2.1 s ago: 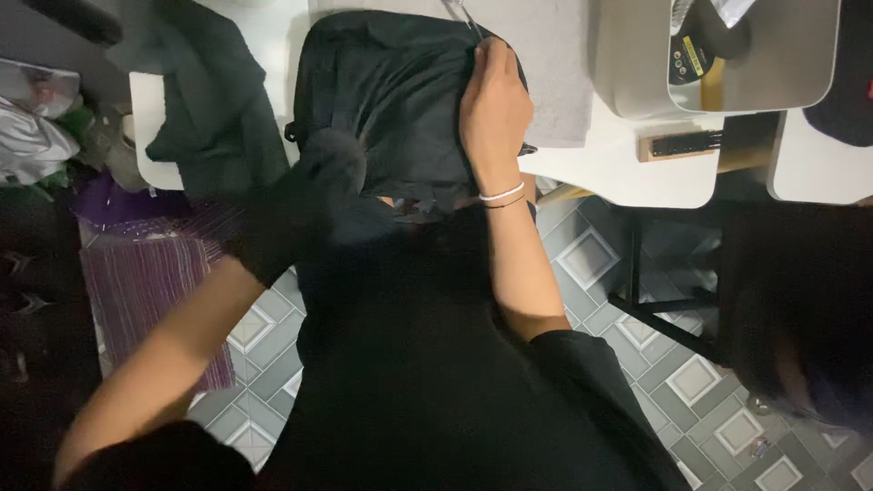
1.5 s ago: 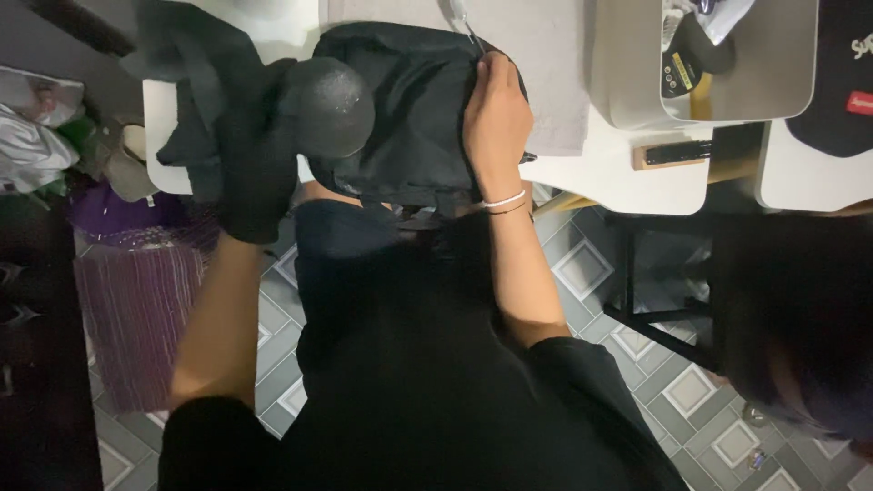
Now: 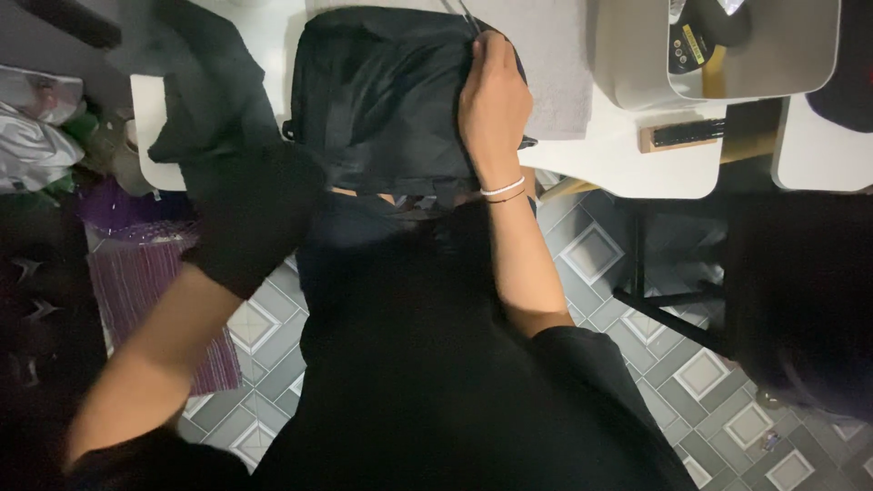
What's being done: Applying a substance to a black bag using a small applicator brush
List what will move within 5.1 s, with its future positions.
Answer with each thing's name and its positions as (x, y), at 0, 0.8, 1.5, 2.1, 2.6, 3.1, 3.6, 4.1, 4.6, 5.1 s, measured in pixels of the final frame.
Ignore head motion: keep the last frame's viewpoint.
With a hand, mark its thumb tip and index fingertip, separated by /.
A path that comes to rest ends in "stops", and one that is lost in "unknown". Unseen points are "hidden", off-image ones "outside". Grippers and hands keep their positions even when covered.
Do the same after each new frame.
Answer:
black fabric bag: (393, 102) (390, 103) (412, 109) (405, 103) (409, 105) (412, 103) (409, 107) (412, 105) (415, 111) (403, 109)
round black sponge pad: (295, 177) (359, 199) (401, 92) (351, 141) (354, 79) (355, 81) (368, 75) outside outside outside
small toothbrush-style applicator brush: (471, 19) (469, 18) (473, 12) (471, 15) (471, 14) (472, 16) (499, 7) (497, 4) (495, 11) (492, 11)
left hand: (302, 197)/(307, 163) (343, 197)/(348, 202) (389, 135)/(403, 94) (322, 166)/(316, 142) (325, 114)/(323, 81) (356, 124)/(346, 107) (357, 103)/(337, 63) (441, 6)/(412, 4) outside outside
right hand: (479, 49)/(479, 50) (477, 48)/(476, 45) (484, 47)/(485, 44) (482, 47)/(482, 52) (481, 47)/(481, 46) (481, 47)/(481, 47) (502, 42)/(497, 39) (499, 42)/(498, 37) (497, 48)/(495, 46) (495, 49)/(495, 46)

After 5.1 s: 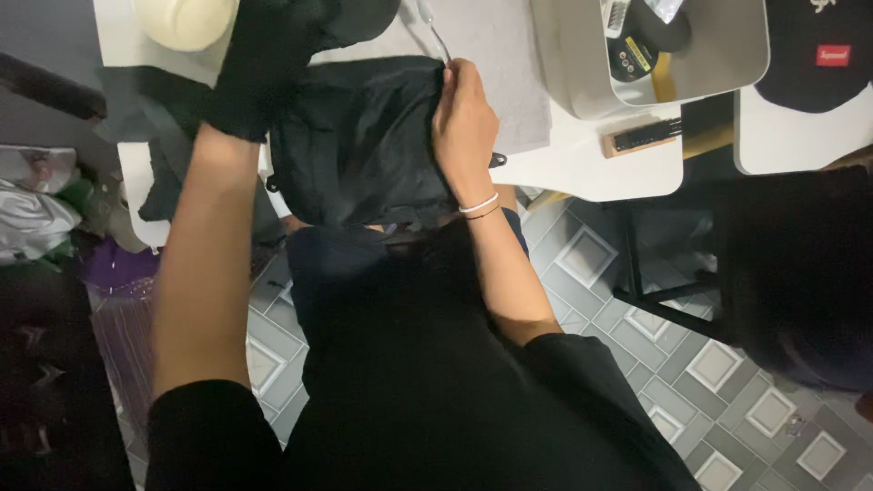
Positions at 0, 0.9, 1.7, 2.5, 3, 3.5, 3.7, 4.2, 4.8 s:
black fabric bag: (371, 140) (374, 140) (384, 138) (384, 133) (401, 151) (407, 170) (443, 145) (420, 136) (419, 146)
round black sponge pad: (362, 15) (317, 134) hidden hidden hidden hidden hidden outside outside
small toothbrush-style applicator brush: (441, 44) (444, 51) (462, 42) (562, 152) (545, 172) (633, 58) (563, 29) outside outside
left hand: (339, 21)/(338, 15) (328, 154)/(330, 133) (339, 88)/(334, 48) (359, 95)/(364, 52) (458, 84)/(443, 77) (352, 92)/(355, 88) (350, 128)/(340, 151) (345, 108)/(362, 86) (356, 111)/(356, 109)
right hand: (448, 77)/(449, 74) (449, 75)/(448, 72) (461, 71)/(458, 65) (503, 173)/(533, 183) (481, 196)/(511, 201) (536, 97)/(599, 53) (454, 17)/(467, 18) (455, 11)/(463, 24) outside

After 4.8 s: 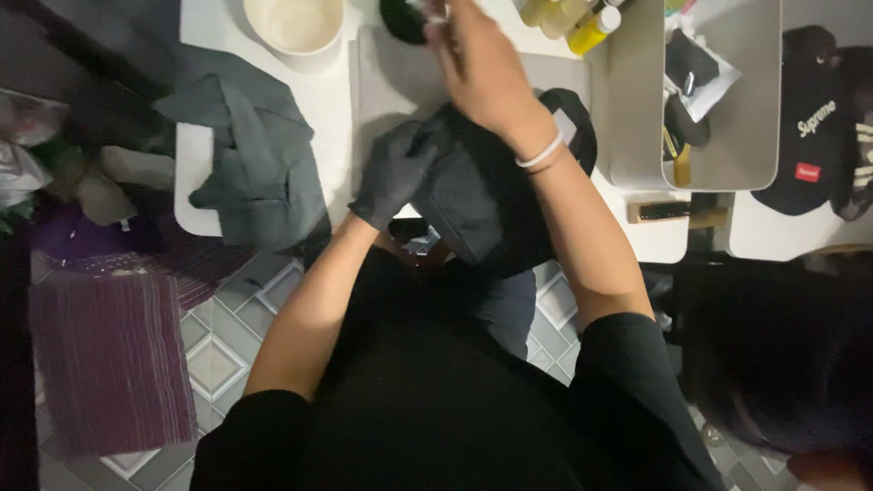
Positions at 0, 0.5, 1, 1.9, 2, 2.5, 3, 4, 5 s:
black fabric bag: (484, 184) (465, 186) (467, 187) (476, 174) (477, 170) stops
small toothbrush-style applicator brush: (443, 19) (386, 20) (339, 21) (506, 135) (485, 155) (475, 153) (457, 170) (471, 160) (502, 139)
left hand: (434, 142)/(432, 140) (414, 134)/(424, 138) (413, 131)/(416, 147) (404, 122)/(415, 119) (413, 123)/(419, 116) (409, 129)/(410, 121) (409, 138)/(407, 121) (392, 128)/(414, 119) (397, 122)/(417, 120)
right hand: (432, 31)/(433, 18) (330, 28)/(326, 34) (339, 35)/(334, 34) (518, 169)/(509, 149) (501, 183)/(492, 160) (490, 179)/(482, 161) (472, 191)/(460, 183) (487, 182)/(479, 178) (514, 161)/(505, 154)

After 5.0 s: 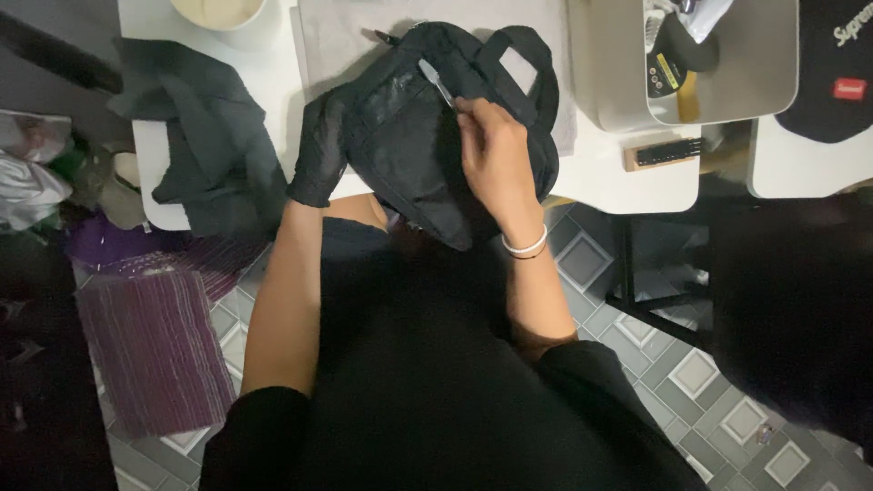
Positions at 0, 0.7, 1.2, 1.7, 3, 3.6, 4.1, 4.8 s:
small toothbrush-style applicator brush: (447, 95) (382, 54) hidden hidden (405, 104) (426, 100) (426, 104) (406, 110)
left hand: (342, 92)/(370, 87) (352, 92)/(362, 88) (355, 104)/(363, 91) (353, 92)/(366, 88) (341, 92)/(355, 74) (334, 87)/(350, 67) stops
right hand: (464, 118)/(454, 111) (402, 78)/(389, 57) unknown

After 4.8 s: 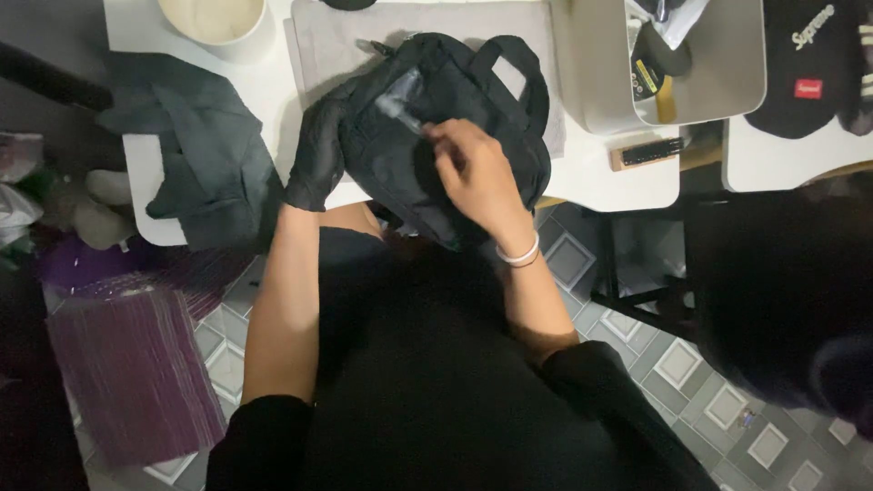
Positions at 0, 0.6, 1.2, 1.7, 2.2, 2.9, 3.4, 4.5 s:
small toothbrush-style applicator brush: (415, 125) (398, 147) (392, 155) (396, 151) (394, 132) (420, 125) (401, 128) (416, 118)
left hand: (339, 102)/(357, 80) (342, 103)/(364, 81) (338, 99)/(366, 82) (342, 103)/(366, 81) (350, 98)/(363, 76) (367, 101)/(373, 75) (356, 96)/(372, 77) (351, 97)/(363, 73)
right hand: (444, 150)/(427, 137) (429, 182)/(412, 166) (426, 170)/(415, 164) (433, 171)/(413, 154) (427, 151)/(412, 137) (442, 153)/(428, 137) (426, 148)/(413, 139) (435, 144)/(424, 135)

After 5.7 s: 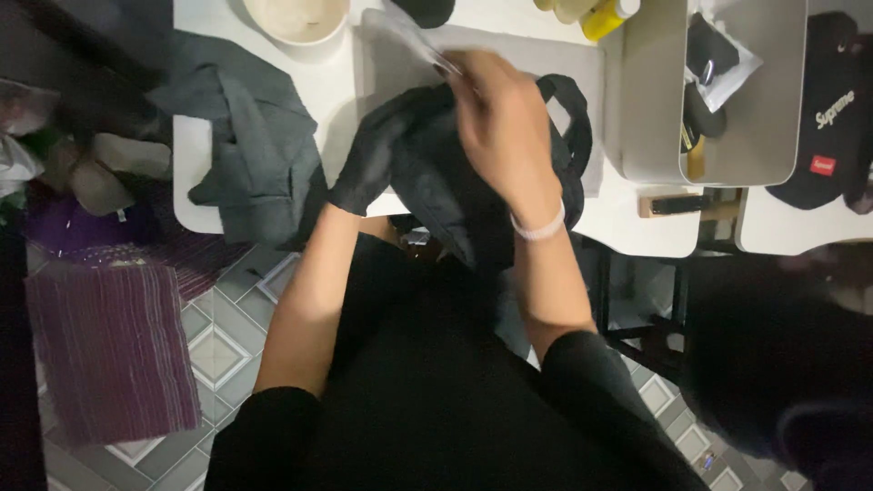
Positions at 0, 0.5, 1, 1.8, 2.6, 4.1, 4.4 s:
black fabric bag: (467, 170) (471, 168) (480, 168) (498, 160) stops
small toothbrush-style applicator brush: (436, 57) (424, 41) (413, 27) (495, 155) (484, 157) (480, 174) (516, 150)
right hand: (456, 76)/(441, 62) (342, 9)/(349, 21) (444, 40)/(429, 49) (522, 171)/(511, 160) (499, 184)/(491, 173) (502, 193)/(492, 180) (529, 177)/(523, 167)

